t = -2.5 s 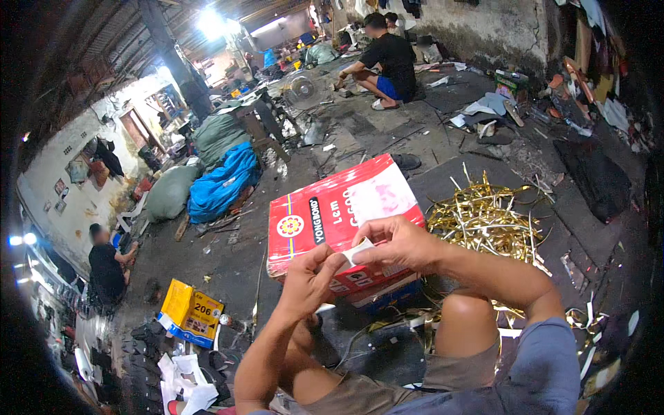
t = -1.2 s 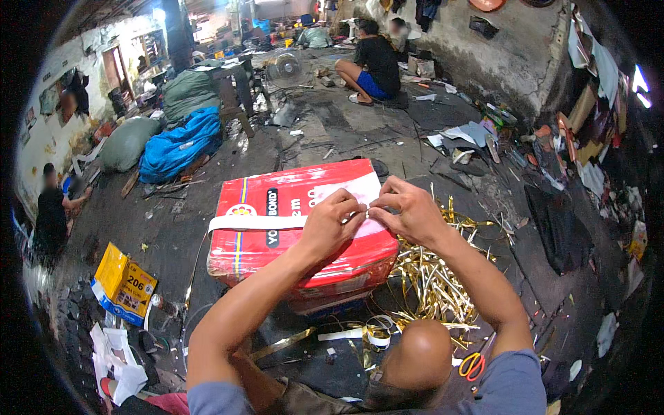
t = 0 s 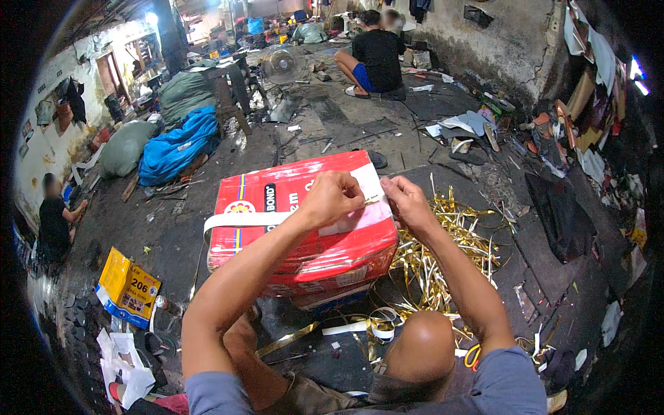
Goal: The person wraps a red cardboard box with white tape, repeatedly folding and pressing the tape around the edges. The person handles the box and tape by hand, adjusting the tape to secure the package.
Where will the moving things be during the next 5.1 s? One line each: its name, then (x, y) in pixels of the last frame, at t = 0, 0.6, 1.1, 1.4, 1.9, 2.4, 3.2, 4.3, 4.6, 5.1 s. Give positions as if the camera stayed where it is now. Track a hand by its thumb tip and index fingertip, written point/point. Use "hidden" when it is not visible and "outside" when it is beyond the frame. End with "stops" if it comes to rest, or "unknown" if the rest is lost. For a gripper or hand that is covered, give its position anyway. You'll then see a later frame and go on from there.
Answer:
white and gold ribbon strip: (259, 219) (271, 222) (271, 223) (281, 226) (284, 229) (373, 239) (379, 241) hidden hidden hidden
white and gold ribbon strip: (340, 329) (340, 329) (340, 329) (340, 329) (340, 329) (340, 329) (340, 329) (364, 343) (376, 350) (221, 328)
left hand: (360, 200)/(357, 198) (378, 196)/(376, 196) (376, 198)/(374, 197) (374, 198)/(372, 201) (370, 199)/(371, 198) (368, 201)/(369, 200) (358, 206)/(371, 199) (345, 333)/(346, 330) (368, 333)/(362, 335) (66, 301)/(74, 287)
right hand: (378, 183)/(385, 196) (392, 189)/(389, 205) (378, 174)/(380, 183) (378, 189)/(377, 200) (374, 243)/(377, 248) (380, 272)/(382, 275) (407, 279)/(408, 277) (442, 275)/(442, 271) (364, 343)/(347, 306) (359, 323)/(351, 311)

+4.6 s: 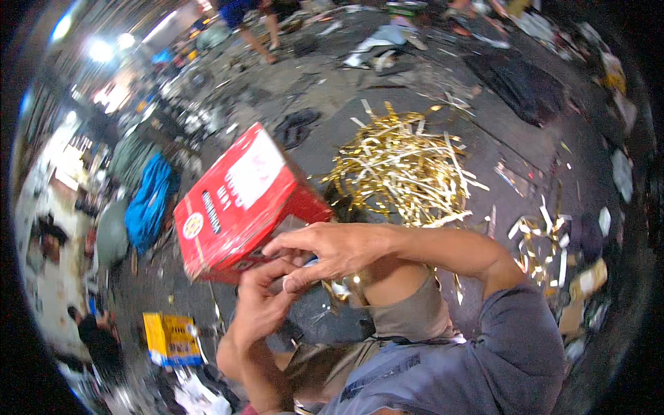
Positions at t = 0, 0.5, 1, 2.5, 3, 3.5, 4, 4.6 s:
white and gold ribbon strip: (334, 287) (200, 317) (273, 334) (229, 214) (216, 227) stops
left hand: (304, 275)/(302, 278) (107, 351)/(109, 340) (267, 342)/(223, 287) (204, 245)/(188, 204) (275, 167)/(271, 159) stops
right hand: (285, 285)/(274, 259) (299, 268)/(289, 261) (346, 216)/(360, 208) (268, 175)/(263, 159) (280, 159)/(279, 148) (283, 160)/(280, 154) (286, 157)/(283, 150) (284, 152)/(283, 142)

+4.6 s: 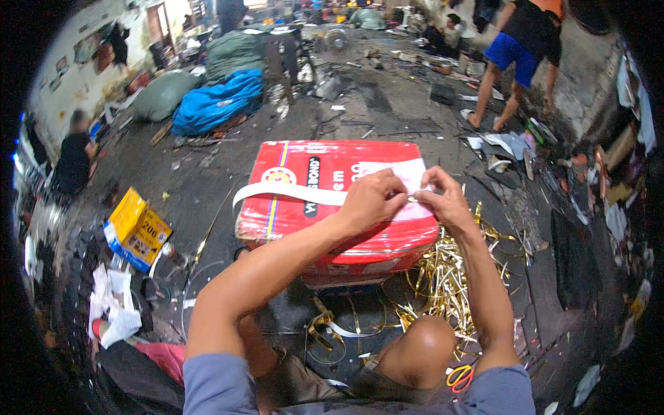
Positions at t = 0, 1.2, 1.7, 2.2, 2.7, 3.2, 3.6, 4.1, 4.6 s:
white and gold ribbon strip: (290, 190) (308, 194) (306, 199) (314, 201) (404, 232) (401, 247) hidden hidden hidden
left hand: (404, 196)/(402, 194) (423, 192)/(419, 195) (415, 194)/(413, 196) (417, 192)/(416, 193) (413, 193)/(413, 195) (410, 202)/(420, 197) (414, 205)/(431, 196) (427, 277)/(443, 257) (376, 340)/(375, 333)
right hand: (416, 194)/(423, 184) (427, 153)/(430, 175) (416, 190)/(412, 198) (398, 226)/(398, 234) (399, 265)/(400, 270) (413, 276)/(414, 278) (427, 277)/(426, 280) (447, 271)/(446, 274) (415, 307)/(412, 297)

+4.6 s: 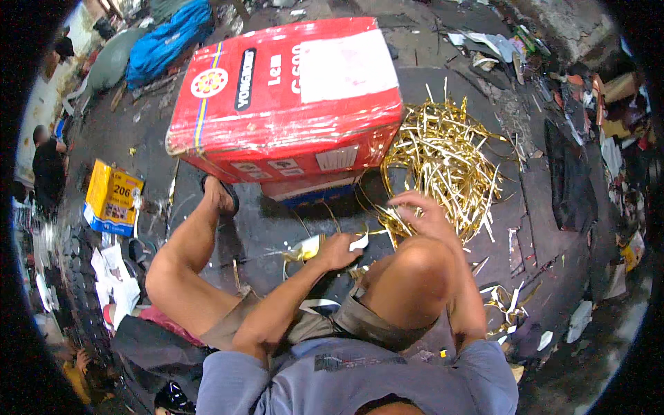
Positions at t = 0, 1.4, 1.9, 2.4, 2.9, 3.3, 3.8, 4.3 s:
white and gold ribbon strip: (311, 247) (279, 84) (216, 91) (205, 91) (220, 88) (228, 92) (239, 87) (247, 97)
left hand: (360, 251)/(359, 243) (289, 53)/(291, 26) (359, 74)/(354, 70) (364, 71)/(361, 70) (360, 70)/(358, 68) (377, 67)/(372, 70) (387, 63)/(384, 68) (378, 70)/(375, 70)
right hand: (397, 211)/(393, 199) (363, 69)/(364, 58) (374, 71)/(379, 67) (379, 75)/(381, 65) (381, 69)/(389, 57) (384, 61)/(392, 76) (430, 39)/(403, 68) (382, 73)/(381, 84)

